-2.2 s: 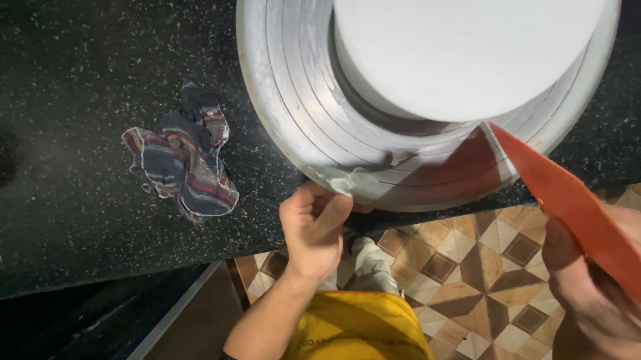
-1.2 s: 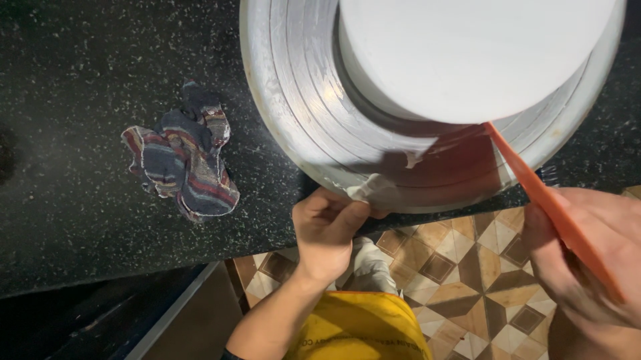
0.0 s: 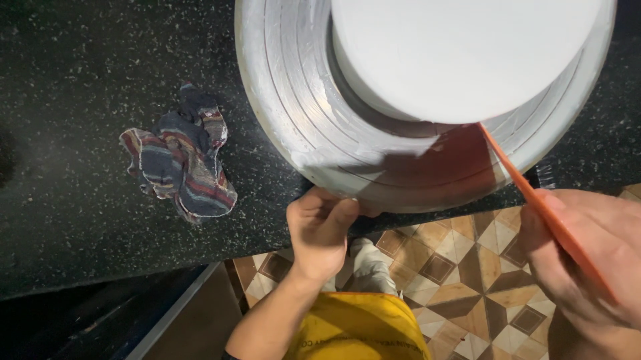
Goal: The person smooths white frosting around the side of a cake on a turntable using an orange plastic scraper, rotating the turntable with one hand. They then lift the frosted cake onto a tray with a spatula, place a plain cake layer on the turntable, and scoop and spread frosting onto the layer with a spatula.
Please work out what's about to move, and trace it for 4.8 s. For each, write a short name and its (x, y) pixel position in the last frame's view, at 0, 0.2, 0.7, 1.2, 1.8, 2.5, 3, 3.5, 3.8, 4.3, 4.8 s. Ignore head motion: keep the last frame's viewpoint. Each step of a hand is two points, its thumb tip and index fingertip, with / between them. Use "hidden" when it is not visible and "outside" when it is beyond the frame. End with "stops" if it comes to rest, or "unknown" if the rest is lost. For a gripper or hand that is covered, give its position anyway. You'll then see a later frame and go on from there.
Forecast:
round metal cake turntable: (425, 70) (426, 73) (430, 73) (441, 57) (419, 44) (426, 34) (434, 48) (434, 48) (434, 48) (435, 55) (403, 41)
orange plastic scraper: (546, 212) (548, 211) (586, 205) (579, 211) (611, 99) (631, 76) stops
long metal icing spatula: hidden hidden hidden hidden (505, 152) (509, 151) (537, 221) (505, 254) (504, 252) (640, 177) (593, 202)
left hand: (353, 204)/(355, 202) (356, 204)/(358, 202) (344, 198)/(347, 190) (347, 194)/(348, 188) (333, 165)/(345, 165) outside (464, 277)/(480, 254) (482, 309)/(526, 299) (485, 311)/(527, 296) (375, 201)/(380, 189) (338, 154)/(341, 159)
right hand: (534, 216)/(547, 200) (530, 211)/(542, 200) (553, 243)/(544, 225) (586, 235)/(584, 235) (623, 131)/(613, 131) (500, 179)/(499, 177) (524, 250)/(540, 197) (499, 274)/(495, 217) (497, 272)/(493, 216) (610, 203)/(603, 190) (570, 228)/(565, 211)

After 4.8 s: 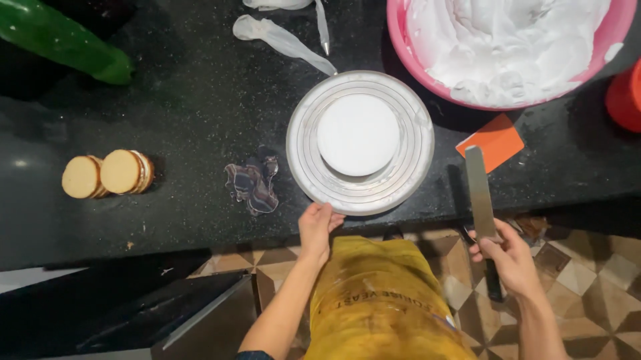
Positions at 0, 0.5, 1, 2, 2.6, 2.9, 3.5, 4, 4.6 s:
round metal cake turntable: (360, 143) (361, 140) (365, 142) (371, 141) (392, 111) (392, 111) hidden hidden hidden
white frosted cake: (358, 135) (358, 135) (358, 135) (373, 144) (286, 210) (229, 296) outside outside outside
long metal icing spatula: (484, 215) (465, 214) (444, 206) (413, 191) (354, 225) (289, 286) outside outside outside
left hand: (327, 204)/(330, 208) (319, 198)/(321, 193) (311, 190)/(319, 190) (312, 189)/(321, 186) (243, 250)/(276, 213) (212, 357)/(225, 308) outside outside outside
right hand: (482, 237)/(478, 227) (484, 241)/(479, 235) (462, 224)/(468, 228) (416, 195)/(422, 201) (361, 231)/(372, 233) (296, 282)/(310, 279) outside outside outside

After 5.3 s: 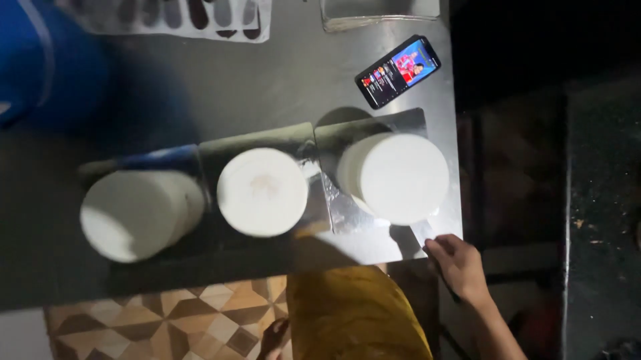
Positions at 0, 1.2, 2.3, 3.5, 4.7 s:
white frosted cake: (403, 179) (433, 208) (388, 215) (368, 203) hidden
long metal icing spatula: (423, 235) (441, 257) (403, 270) outside outside
left hand: (292, 317)/(291, 313) (291, 303)/(293, 298) (279, 316)/(282, 309) (296, 291)/(297, 290) outside
right hand: (430, 244)/(430, 248) (446, 264)/(445, 264) (411, 282)/(409, 278) outside outside

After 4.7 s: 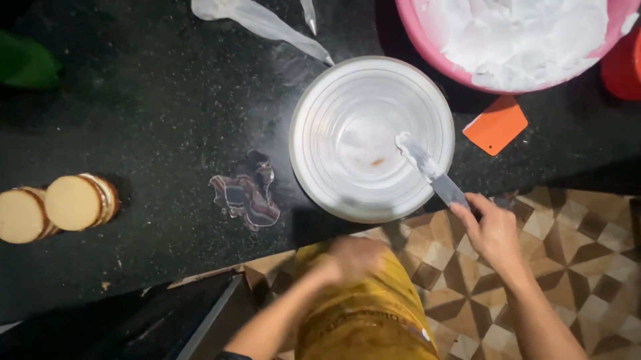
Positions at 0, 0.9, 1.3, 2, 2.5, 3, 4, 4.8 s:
round metal cake turntable: (372, 139) (386, 131) (370, 134) stops
long metal icing spatula: (441, 182) (423, 167) (350, 212) outside outside outside outside (201, 64)
dark striped cloth rag: (246, 195) (246, 195) (246, 195) (246, 195) (246, 195) (246, 195) (246, 195) (155, 217)
left hand: (331, 200)/(339, 207) (312, 168)/(330, 165) (279, 189)/(279, 174) (241, 180)/(225, 155) unknown
right hand: (455, 202)/(463, 193) (436, 193)/(449, 188) (371, 229)/(378, 228) outside outside outside outside (251, 107)/(230, 81)

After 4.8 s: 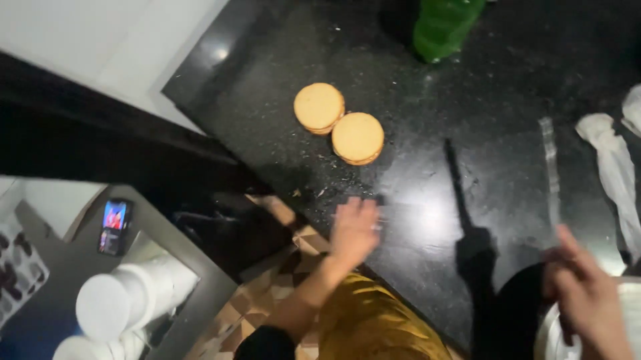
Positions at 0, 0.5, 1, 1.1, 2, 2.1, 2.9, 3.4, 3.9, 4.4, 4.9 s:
round metal cake turntable: (596, 328) (596, 328) (596, 328) (596, 328) (596, 328) (596, 328) (596, 328) (596, 328) (553, 337) outside (569, 357)
long metal icing spatula: (553, 200) (306, 217) (404, 333) (416, 328) (374, 216) (394, 238) outside outside outside outside outside
dark striped cloth rag: (361, 218) (334, 232) (423, 280) (449, 293) stops
plain layered sponge cake: (358, 138) (358, 138) (358, 138) (358, 138) (370, 164) (402, 184) outside outside outside stops
left hand: (376, 229)/(376, 211) (326, 226)/(333, 226) (416, 261)/(404, 252) (417, 268)/(412, 241) (359, 199)/(381, 159) (384, 221)/(417, 187) outside outside (637, 307)/(612, 292) outside (479, 357)/(478, 355)
right hand: (558, 269)/(562, 235) (350, 262)/(354, 257) outside outside (372, 230)/(380, 233) (391, 255)/(397, 260) outside outside outside outside outside

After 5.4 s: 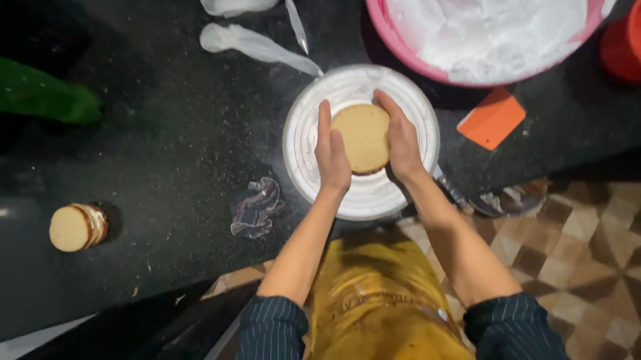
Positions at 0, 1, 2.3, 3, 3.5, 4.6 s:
long metal icing spatula: (451, 190) (451, 190) (444, 174) (459, 160) (258, 212) (530, 87)
dark striped cloth rag: (256, 208) (256, 208) (256, 208) (318, 221) (211, 204) hidden
left hand: (335, 128)/(324, 104) (363, 143)/(345, 90) (311, 193)/(318, 196) (322, 215)/(313, 198) (205, 180)/(203, 179) (433, 227)/(415, 200)
right hand: (393, 116)/(378, 93) (430, 144)/(453, 103) (448, 192)/(446, 166) (436, 215)/(443, 216) (283, 226)/(284, 219) (556, 104)/(549, 94)

